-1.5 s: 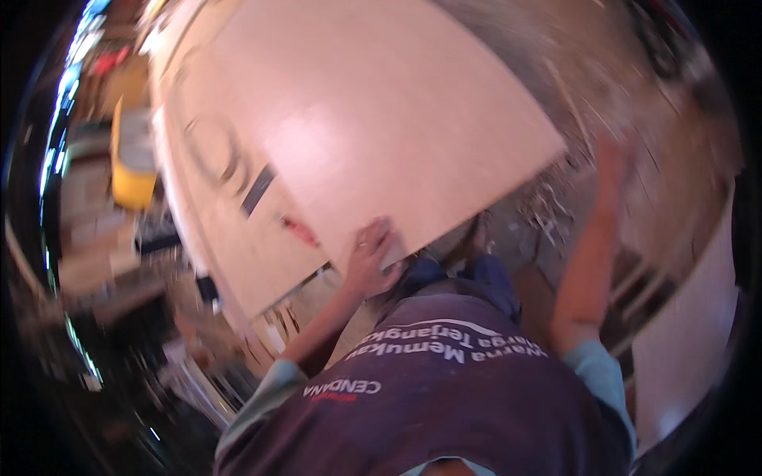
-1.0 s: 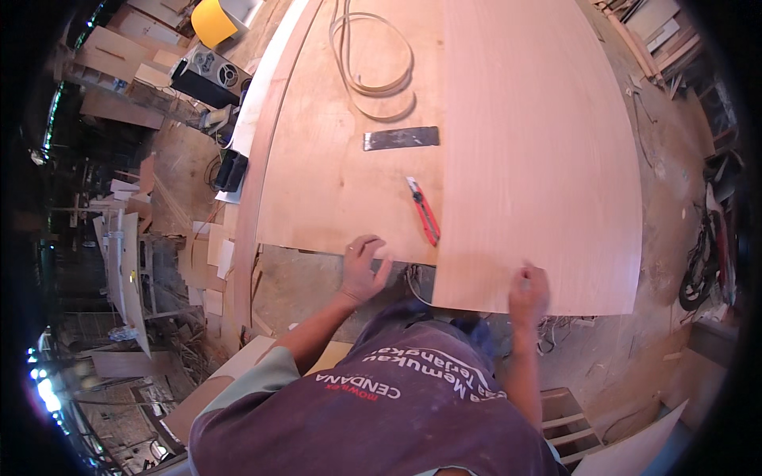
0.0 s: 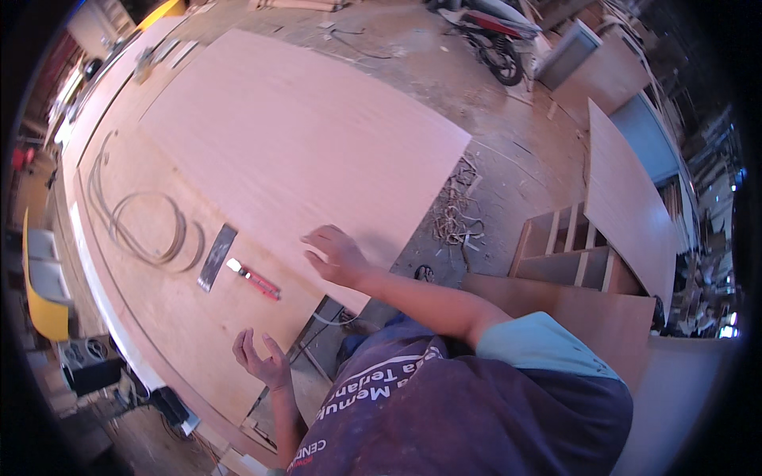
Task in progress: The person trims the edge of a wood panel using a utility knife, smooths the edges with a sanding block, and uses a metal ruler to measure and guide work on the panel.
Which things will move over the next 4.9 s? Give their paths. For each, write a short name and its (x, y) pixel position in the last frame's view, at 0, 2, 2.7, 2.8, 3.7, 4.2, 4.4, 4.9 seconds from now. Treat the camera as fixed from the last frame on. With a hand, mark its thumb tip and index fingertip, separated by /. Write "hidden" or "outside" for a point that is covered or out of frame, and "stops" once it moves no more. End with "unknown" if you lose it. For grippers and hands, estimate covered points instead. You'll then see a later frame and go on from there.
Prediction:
pale rectangular sanding block: (183, 54) (183, 54) (183, 54) (183, 54) (182, 76) (205, 76) (223, 77) (310, 91)
left hand: (263, 337)/(250, 329) (357, 128)/(334, 136) (283, 82)/(259, 92) (283, 79)/(260, 90) (366, 63)/(375, 72) (429, 67)/(434, 75) (447, 91)/(453, 99) (462, 83)/(464, 86)
right hand: (309, 253)/(306, 242) (475, 95)/(474, 96) (402, 63)/(405, 66) (391, 58)/(394, 61) (190, 82)/(178, 83) (214, 55)/(205, 69) (225, 71)/(212, 84) (312, 95)/(310, 122)

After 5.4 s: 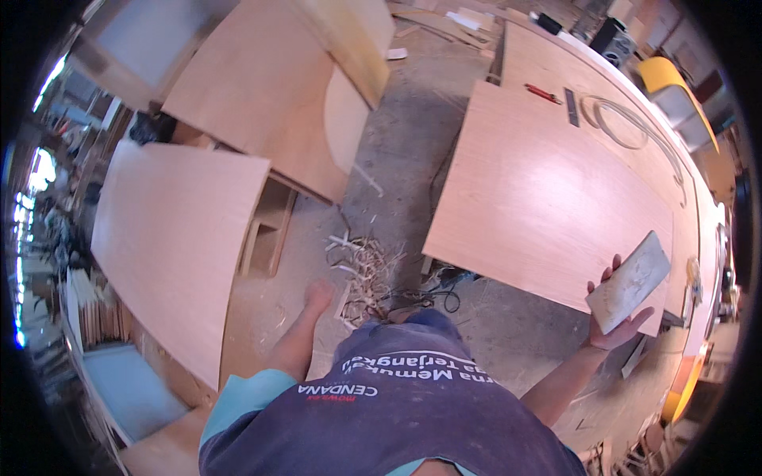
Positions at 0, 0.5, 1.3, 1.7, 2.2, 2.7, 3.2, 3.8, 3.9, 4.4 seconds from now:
pale rectangular sanding block: (629, 282) (607, 288) (527, 358) (405, 311) (418, 223) (411, 197) (427, 201) (429, 179) (438, 143) (411, 104)
left hand: (335, 286)/(327, 282) (470, 142)/(470, 129) (505, 170)/(524, 159) (545, 202)/(571, 205) (552, 198)/(575, 202) (555, 198)/(578, 202) (554, 199)/(578, 203) (544, 201)/(575, 207) (540, 202)/(574, 208) (535, 172)/(562, 189)
right hand: (648, 303)/(634, 258) (616, 316)/(602, 291) (506, 399)/(515, 380) (400, 325)/(398, 325) (417, 230)/(410, 248) (415, 196)/(409, 224) (430, 204)/(426, 227) (429, 180)/(425, 206) (437, 144)/(434, 169) (415, 105)/(410, 126)

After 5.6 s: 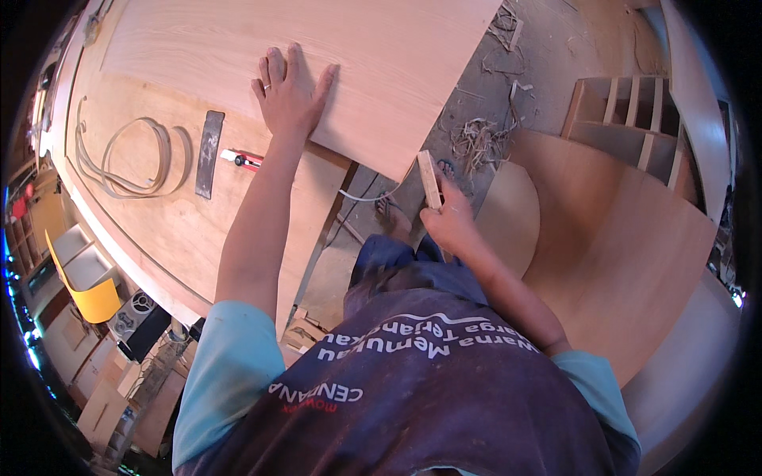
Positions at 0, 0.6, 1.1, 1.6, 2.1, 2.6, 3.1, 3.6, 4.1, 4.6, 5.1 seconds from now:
red utility knife: (243, 159) (243, 159) (243, 159) (243, 159) (243, 159) (243, 159) (243, 159) (263, 162) (427, 197) stops
pale rectangular sanding block: (432, 193) (436, 171) (419, 163) (513, 18) (525, 19) (399, 248) (313, 253) (278, 253) stops
thin edge banding offcut: (367, 199) (367, 199) (367, 199) (367, 199) (367, 199) (367, 199) (367, 199) (387, 192) (405, 186) stops
left hand: (333, 71)/(291, 45) (335, 68)/(290, 41) (325, 75)/(286, 50) (320, 89)/(282, 60) (327, 84)/(288, 54) (333, 75)/(290, 48) (228, 290)/(197, 288) (357, 274)/(342, 262) (407, 194)/(394, 188) (409, 193)/(403, 197) (408, 194)/(403, 198)
right hand: (429, 209)/(432, 159) (428, 192)/(429, 155) (412, 177)/(428, 136) (505, 15)/(506, 1) (512, 18)/(516, 7) (419, 255)/(402, 223) (300, 254)/(300, 227) (283, 163)/(285, 143) (452, 200)/(440, 180) (450, 203)/(440, 179) (456, 206)/(440, 181)

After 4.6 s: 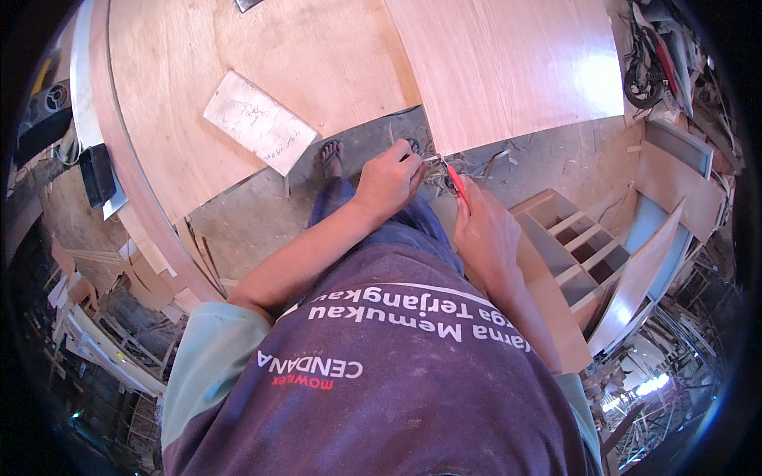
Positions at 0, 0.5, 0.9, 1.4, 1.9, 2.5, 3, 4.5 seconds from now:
red utility knife: (456, 182) (452, 182) (453, 182) (453, 182) (458, 178) (463, 195) (451, 182) (543, 223)
left hand: (425, 166)/(418, 166) (423, 166)/(415, 165) (421, 166)/(415, 167) (420, 167)/(416, 165) (421, 168)/(413, 163) (424, 162)/(419, 161) (424, 160)/(418, 160) (457, 118)/(451, 105)
right hand: (460, 202)/(465, 178) (458, 207)/(461, 180) (457, 205)/(461, 179) (456, 201)/(458, 176) (460, 196)/(465, 179) (458, 201)/(470, 176) (455, 208)/(452, 179) (545, 211)/(539, 209)

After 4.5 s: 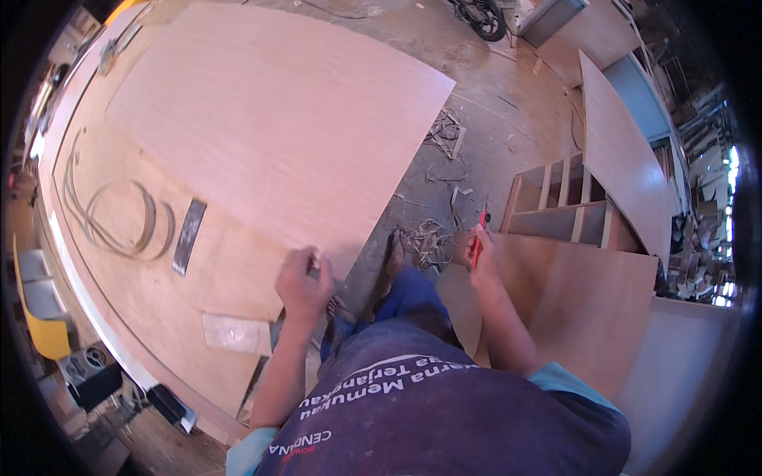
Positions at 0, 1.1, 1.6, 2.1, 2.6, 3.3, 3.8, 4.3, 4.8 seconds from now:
red utility knife: (479, 238) (461, 92) (471, 95) (471, 94) (468, 97) (455, 108) stops
left hand: (324, 255)/(314, 250) (294, 147)/(266, 134) (291, 148)/(266, 134) unknown
right hand: (475, 225)/(472, 228) (442, 92)/(447, 100) (466, 100)/(467, 93) (465, 101)/(466, 93) (461, 102)/(462, 96) (459, 101)/(449, 106) (455, 102)/(447, 107) (453, 104)/(449, 107) (450, 112)/(448, 114)

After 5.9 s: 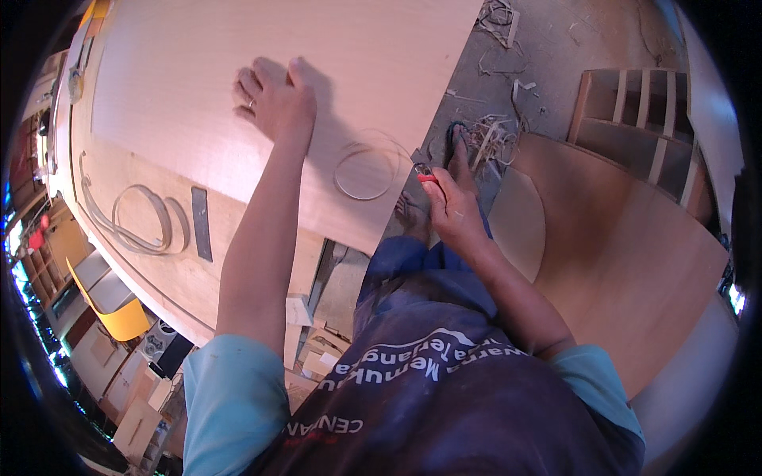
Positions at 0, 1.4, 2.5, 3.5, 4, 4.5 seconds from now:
red utility knife: (429, 180) (532, 147) (245, 248) stops
pale rectangular sanding block: hidden (275, 320) (284, 305) (390, 284) (368, 279) (369, 263)
left hand: (297, 63)/(255, 63) (386, 219)/(355, 177) (332, 305)/(338, 298) (320, 175)/(269, 147) stops
right hand: (427, 185)/(430, 174) (525, 161)/(530, 137) (285, 293)/(259, 270) (439, 265)/(445, 256) (417, 260)/(422, 253) (417, 251)/(423, 244)

